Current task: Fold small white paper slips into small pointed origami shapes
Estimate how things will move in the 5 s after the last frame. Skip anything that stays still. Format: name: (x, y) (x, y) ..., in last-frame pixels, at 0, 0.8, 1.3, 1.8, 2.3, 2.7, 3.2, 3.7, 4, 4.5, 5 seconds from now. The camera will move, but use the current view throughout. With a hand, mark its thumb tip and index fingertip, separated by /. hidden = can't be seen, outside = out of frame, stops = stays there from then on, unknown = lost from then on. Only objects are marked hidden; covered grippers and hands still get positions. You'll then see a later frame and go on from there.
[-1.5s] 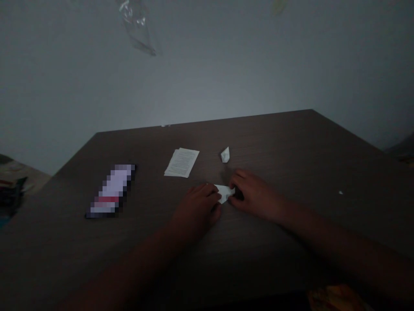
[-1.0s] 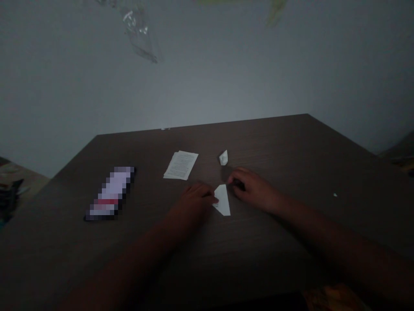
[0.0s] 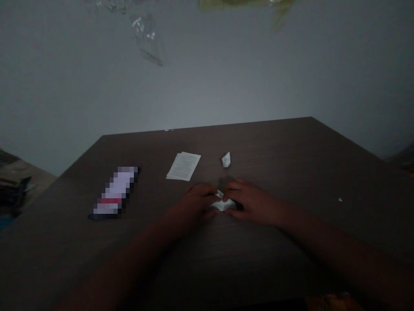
small folded white paper slip: (221, 202) (221, 199) (219, 194) (216, 192) (216, 193) (217, 191) (219, 191) (227, 194) stops
left hand: (214, 209)/(223, 201) (216, 203)/(219, 201) (211, 194)/(213, 195) (207, 194)/(213, 190) (206, 200)/(217, 189) (207, 198)/(216, 189) (208, 200)/(217, 195) (213, 206)/(226, 205) (215, 206)/(226, 204) (220, 205)/(225, 205) (216, 202)/(226, 202)
right hand: (227, 211)/(221, 204) (225, 195)/(226, 201) (228, 193)/(220, 193) (222, 206)/(213, 196) (226, 202)/(218, 193) (225, 204)/(214, 195) (232, 192)/(225, 184) (227, 190)/(222, 181) (228, 196)/(222, 181) (228, 192)/(220, 183) (228, 192)/(220, 182)

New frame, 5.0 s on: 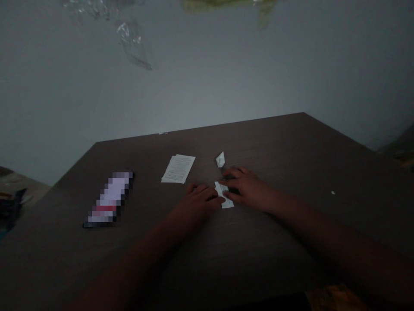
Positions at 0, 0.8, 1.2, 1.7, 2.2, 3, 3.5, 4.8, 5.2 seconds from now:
left hand: (214, 203)/(223, 202) (215, 208)/(221, 210) (213, 207)/(221, 213) (213, 208)/(220, 207) (212, 202)/(219, 194) (212, 204)/(220, 189) (213, 204)/(217, 186) (210, 203)/(214, 196) (211, 206)/(214, 197)
right hand: (224, 192)/(216, 183) (222, 191)/(217, 184) (221, 195)/(217, 185) (222, 211)/(216, 185) (220, 189)/(220, 184) (225, 192)/(222, 186) (226, 186)/(225, 185) (222, 205)/(212, 196) (223, 204)/(214, 199)

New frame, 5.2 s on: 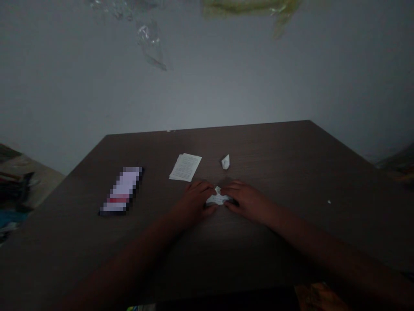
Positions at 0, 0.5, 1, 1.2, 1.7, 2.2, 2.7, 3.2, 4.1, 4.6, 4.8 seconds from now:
small folded white paper slip: (218, 198) (220, 197) (218, 194) (218, 193) (219, 194) (216, 186) (214, 187) (214, 196) (217, 200) stops
left hand: (213, 204)/(217, 196) (204, 203)/(216, 196) (212, 202)/(215, 200) (209, 199)/(214, 200) (208, 198)/(210, 201) (210, 193)/(212, 198) (210, 201)/(212, 204) (210, 198)/(214, 191) (210, 197)/(215, 199) stops
right hand: (225, 203)/(216, 198) (224, 207)/(217, 200) (223, 200)/(219, 202) (224, 197)/(220, 201) (225, 191)/(224, 194) (223, 201)/(209, 197) (226, 202)/(209, 192) (225, 205)/(207, 193) (220, 203)/(214, 206) (219, 206)/(215, 208) (219, 208)/(215, 210)

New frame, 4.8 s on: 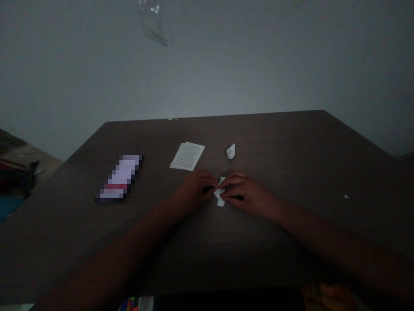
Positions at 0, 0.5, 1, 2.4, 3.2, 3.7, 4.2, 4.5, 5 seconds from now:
left hand: (213, 190)/(219, 191) (218, 198)/(219, 194) (216, 197)/(218, 193) (215, 196)/(218, 195) (210, 191)/(218, 190) (209, 192)/(218, 188) (212, 196)/(216, 188) stops
right hand: (221, 200)/(217, 202) (219, 200)/(215, 202) (218, 201)/(216, 201) (219, 203)/(217, 200) (227, 198)/(217, 194) (220, 222)/(211, 195) (221, 217)/(214, 195) (224, 212)/(220, 196) (224, 207)/(218, 194)

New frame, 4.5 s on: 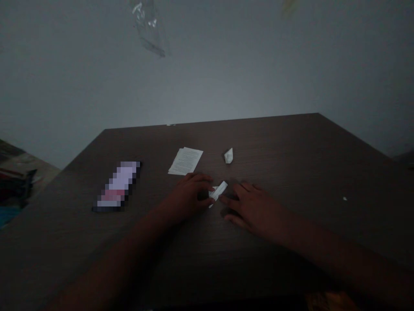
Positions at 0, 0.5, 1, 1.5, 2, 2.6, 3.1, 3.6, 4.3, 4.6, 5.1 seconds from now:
left hand: (210, 200)/(214, 192) (211, 201)/(215, 192) (210, 201)/(214, 192) (209, 201)/(213, 191) (208, 204)/(214, 192) (209, 200)/(214, 192) (215, 206)/(218, 193) (216, 207)/(220, 193) (213, 202)/(220, 194) stops
right hand: (224, 216)/(219, 200) (224, 212)/(217, 199) (230, 196)/(225, 186) (222, 210)/(215, 196) (227, 197)/(224, 185) (228, 198)/(224, 191) (226, 194)/(227, 190) (230, 186)/(231, 180) (223, 200)/(224, 191) (232, 183)/(235, 178) (227, 188)/(231, 181)

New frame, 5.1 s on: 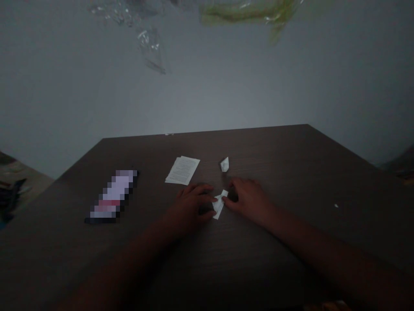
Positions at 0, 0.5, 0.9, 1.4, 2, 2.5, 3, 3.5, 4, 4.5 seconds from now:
left hand: (210, 213)/(217, 202) (209, 211)/(217, 202) (207, 210)/(216, 202) (205, 206)/(209, 200) (208, 204)/(211, 199) (209, 203)/(213, 200) (212, 215)/(217, 207) (211, 207)/(215, 206) (208, 208)/(212, 207) (205, 208)/(209, 207)
right hand: (224, 196)/(227, 190) (218, 209)/(222, 199) (225, 196)/(221, 184) (220, 211)/(218, 191) (217, 210)/(216, 187) (218, 207)/(217, 200) (221, 209)/(221, 204) (222, 205)/(221, 206) (224, 205)/(223, 206) (230, 203)/(229, 207)

